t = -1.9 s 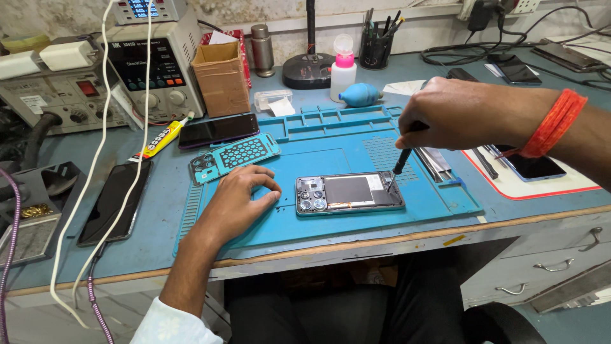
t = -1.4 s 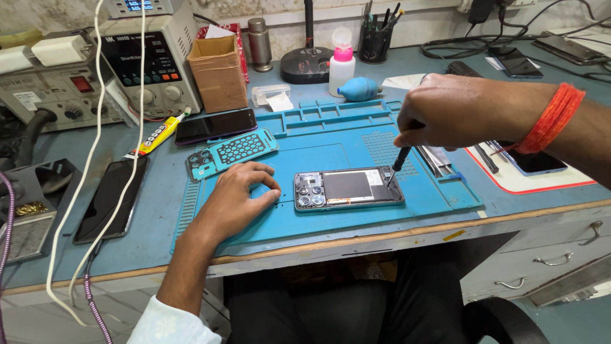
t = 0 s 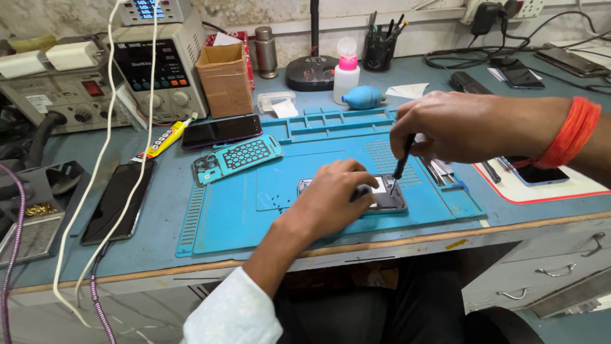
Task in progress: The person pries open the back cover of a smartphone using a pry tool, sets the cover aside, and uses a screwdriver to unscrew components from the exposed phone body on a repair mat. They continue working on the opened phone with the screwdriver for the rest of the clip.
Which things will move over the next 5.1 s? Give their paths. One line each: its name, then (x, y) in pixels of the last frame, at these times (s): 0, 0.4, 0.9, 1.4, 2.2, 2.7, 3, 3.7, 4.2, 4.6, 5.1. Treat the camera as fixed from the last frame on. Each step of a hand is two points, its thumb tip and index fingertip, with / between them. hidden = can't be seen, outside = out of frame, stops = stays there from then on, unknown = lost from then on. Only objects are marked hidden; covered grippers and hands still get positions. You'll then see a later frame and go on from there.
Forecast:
black precision screwdriver: (403, 161) (407, 162) (404, 160) (405, 155) (433, 136) (434, 138) (433, 138) (420, 143) (400, 143) stops
left hand: (373, 199)/(374, 187) (380, 197)/(385, 187) (381, 196)/(385, 186) (387, 199)/(387, 187) (384, 195)/(384, 186) (381, 196)/(373, 189) (384, 195)/(375, 187) (393, 188)/(381, 182) (378, 198)/(382, 153) (382, 202)/(385, 157) (381, 200)/(387, 162)
right hand: (406, 155)/(409, 154) (408, 154)/(405, 148) (405, 152)/(411, 149) (406, 151)/(405, 141) (437, 128)/(437, 118) (440, 127)/(442, 119) (436, 130)/(438, 119) (422, 136)/(424, 126) (400, 138)/(405, 128) stops

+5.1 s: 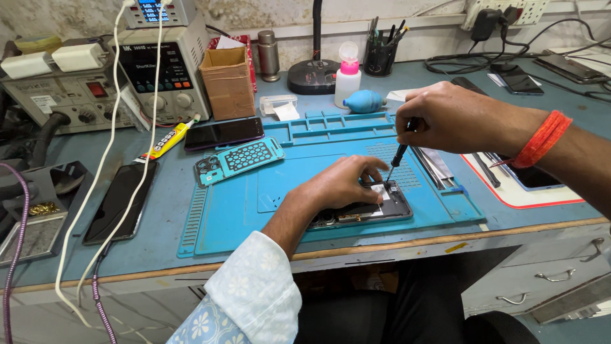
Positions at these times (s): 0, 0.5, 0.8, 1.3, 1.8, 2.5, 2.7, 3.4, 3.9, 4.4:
left hand: (381, 204)/(387, 166) (382, 204)/(387, 179) (380, 203)/(386, 179) (388, 153)/(390, 110) (400, 156)/(380, 111) (411, 157)/(390, 105) (402, 157)/(390, 102) (417, 161)/(403, 108) (399, 179)/(397, 142) (383, 186)/(385, 179)
right hand: (399, 144)/(405, 135) (398, 143)/(404, 135) (392, 141)/(408, 135) (386, 144)/(405, 145) (389, 147)/(385, 142) (390, 145)/(396, 146) (392, 147)/(396, 144) (394, 145)/(393, 142) (397, 144)/(402, 141) (400, 143)/(408, 140)

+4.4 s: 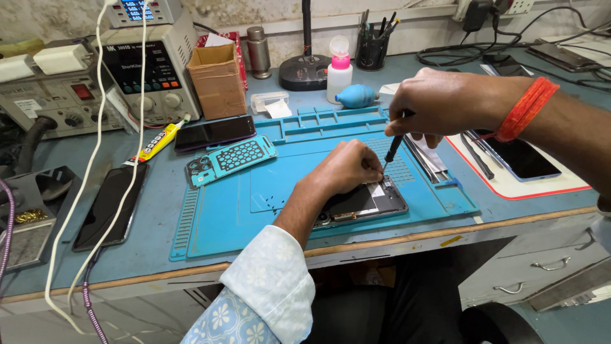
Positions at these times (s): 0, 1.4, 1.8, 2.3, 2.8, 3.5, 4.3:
left hand: (378, 180)/(379, 173) (315, 189)/(317, 177) (268, 201)/(274, 190) (290, 198)/(291, 188) (389, 205)/(384, 157) (391, 222)/(381, 141) (376, 178)/(387, 157)
right hand: (393, 136)/(401, 134) (402, 136)/(409, 134) (394, 137)/(416, 136) (395, 142)/(403, 140) (387, 146)/(388, 135) (398, 142)/(406, 133) (401, 141)/(406, 137)

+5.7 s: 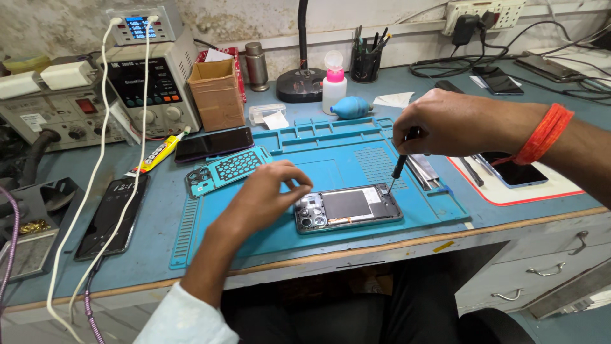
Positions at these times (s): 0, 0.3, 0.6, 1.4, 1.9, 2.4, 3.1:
left hand: (309, 191)/(309, 187) (270, 202)/(267, 198) (264, 214)/(264, 209) (371, 190)/(369, 171) (372, 199)/(373, 184) stops
right hand: (399, 153)/(400, 148) (397, 155)/(398, 149) (391, 153)/(414, 154) (398, 156)/(417, 147) (393, 161)/(405, 155) (399, 156)/(407, 150) (400, 160)/(400, 153)

